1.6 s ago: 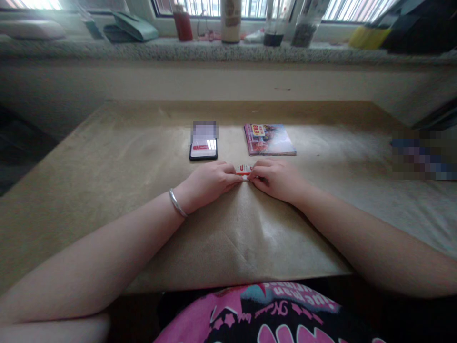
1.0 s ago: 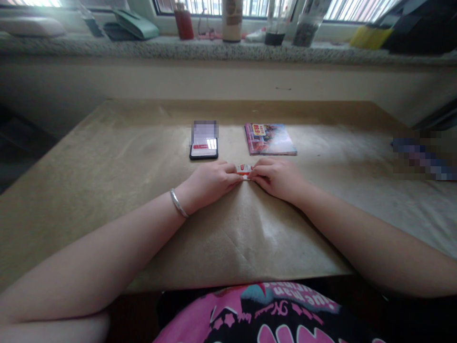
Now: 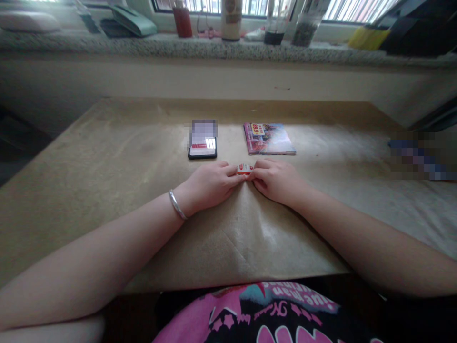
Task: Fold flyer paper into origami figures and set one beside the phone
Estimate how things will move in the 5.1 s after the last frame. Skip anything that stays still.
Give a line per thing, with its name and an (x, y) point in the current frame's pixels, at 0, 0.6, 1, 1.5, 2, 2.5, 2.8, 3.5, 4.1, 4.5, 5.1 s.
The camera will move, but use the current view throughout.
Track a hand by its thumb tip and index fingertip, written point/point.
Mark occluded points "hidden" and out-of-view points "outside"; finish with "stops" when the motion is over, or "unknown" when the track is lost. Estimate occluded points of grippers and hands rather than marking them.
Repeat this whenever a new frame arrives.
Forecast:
left hand: (237, 183)/(248, 178) (232, 184)/(234, 183) (231, 184)/(232, 185) (231, 183)/(231, 185) (234, 181)/(244, 178) (236, 181)/(240, 176) (240, 186)/(242, 175) (238, 192)/(246, 176) (229, 179)/(240, 181) stops
right hand: (253, 178)/(250, 180) (260, 179)/(254, 182) (262, 180)/(256, 183) (269, 180)/(263, 184) (262, 173)/(253, 172) (256, 184)/(247, 187) (259, 178)/(249, 180) (256, 179)/(248, 180) (250, 183)/(248, 182) stops

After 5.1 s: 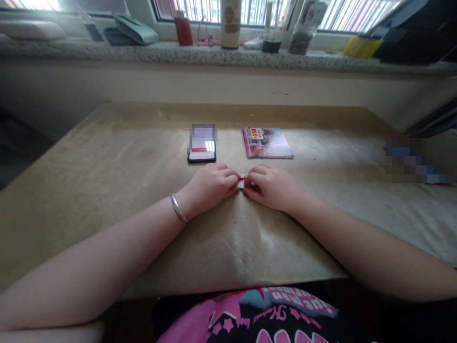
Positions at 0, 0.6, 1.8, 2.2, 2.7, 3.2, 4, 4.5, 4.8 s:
left hand: (241, 186)/(237, 185) (237, 188)/(234, 188) (237, 186)/(237, 185) (235, 186)/(237, 185) (233, 183)/(234, 186) (235, 185)/(236, 186) (234, 189)/(239, 186) stops
right hand: (246, 188)/(247, 187) (244, 182)/(247, 183) (249, 184)/(248, 186) (249, 185)/(247, 186) (251, 183)/(247, 186) (250, 183)/(248, 186) (252, 185)/(247, 186) stops

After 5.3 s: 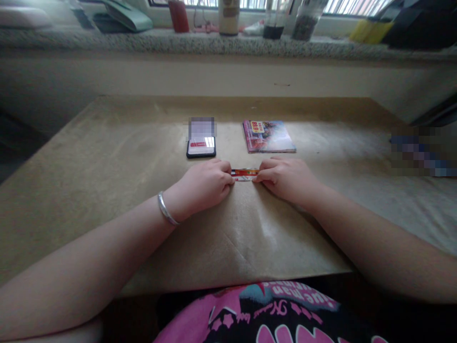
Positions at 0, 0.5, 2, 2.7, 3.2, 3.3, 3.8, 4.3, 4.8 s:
left hand: (231, 183)/(229, 187) (238, 185)/(243, 181) (231, 180)/(231, 182) (238, 179)/(242, 176) (239, 178)/(240, 177) (240, 177)/(239, 177) (239, 169)/(238, 172) (239, 169)/(240, 171) (237, 173)/(241, 172)
right hand: (261, 178)/(255, 183) (265, 177)/(259, 181) (251, 182)/(247, 176) (248, 178)/(246, 179) (249, 174)/(247, 176) (249, 173)/(248, 175) (247, 167)/(245, 170) (246, 170)/(245, 171) (248, 175)/(248, 172)

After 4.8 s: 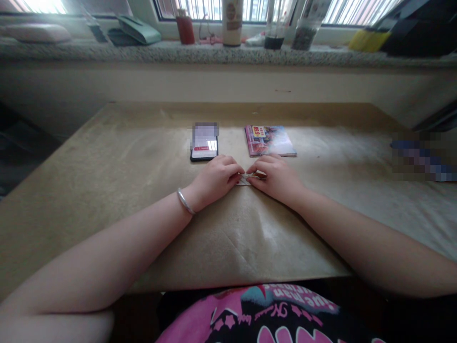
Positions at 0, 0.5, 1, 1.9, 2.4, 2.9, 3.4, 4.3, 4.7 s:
left hand: (239, 176)/(243, 176) (237, 179)/(239, 181) (239, 181)/(240, 178) (237, 179)/(236, 182) (236, 180)/(233, 182) (239, 179)/(235, 182) (232, 179)/(228, 180) (240, 183)/(245, 178) (238, 181)/(242, 180)
right hand: (249, 179)/(249, 175) (252, 179)/(255, 181) (253, 180)/(252, 178) (259, 179)/(258, 181) (268, 181)/(270, 183) (255, 179)/(255, 175) (256, 178)/(257, 181) (254, 176)/(255, 178) (252, 177)/(253, 178)

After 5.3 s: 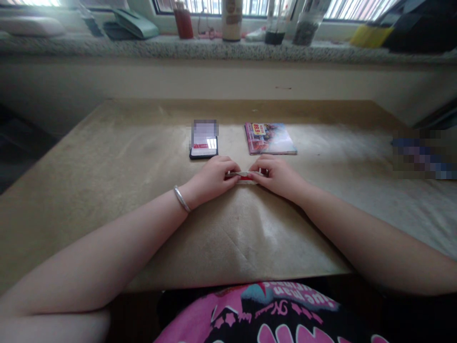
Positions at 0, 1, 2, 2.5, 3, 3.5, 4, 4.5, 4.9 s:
left hand: (238, 177)/(238, 178) (237, 180)/(240, 182) (244, 189)/(246, 185) (244, 189)/(246, 180) (246, 188)/(247, 175) (246, 188)/(247, 176) (245, 188)/(246, 176) (241, 184)/(241, 184) (241, 183)/(239, 183)
right hand: (249, 175)/(250, 178) (246, 180)/(249, 182) (254, 176)/(253, 178) (253, 180)/(252, 180) (250, 180)/(248, 174) (251, 176)/(245, 170) (249, 177)/(244, 167) (254, 182)/(248, 183) (254, 183)/(249, 183)

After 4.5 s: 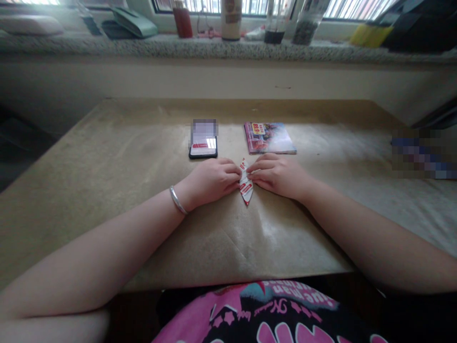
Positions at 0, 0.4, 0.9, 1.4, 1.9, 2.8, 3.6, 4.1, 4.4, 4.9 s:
left hand: (240, 183)/(240, 183) (240, 182)/(238, 182) (241, 182)/(239, 182) (243, 181)/(237, 182) (245, 176)/(236, 179) (242, 177)/(235, 179) (239, 172)/(237, 176) stops
right hand: (253, 181)/(248, 182) (254, 183)/(249, 183) (253, 179)/(252, 182) (255, 178)/(252, 181) (251, 180)/(251, 179) (252, 180)/(248, 180) (248, 173)/(251, 177) (249, 172)/(251, 176) (248, 170)/(250, 174) (246, 168)/(249, 172)

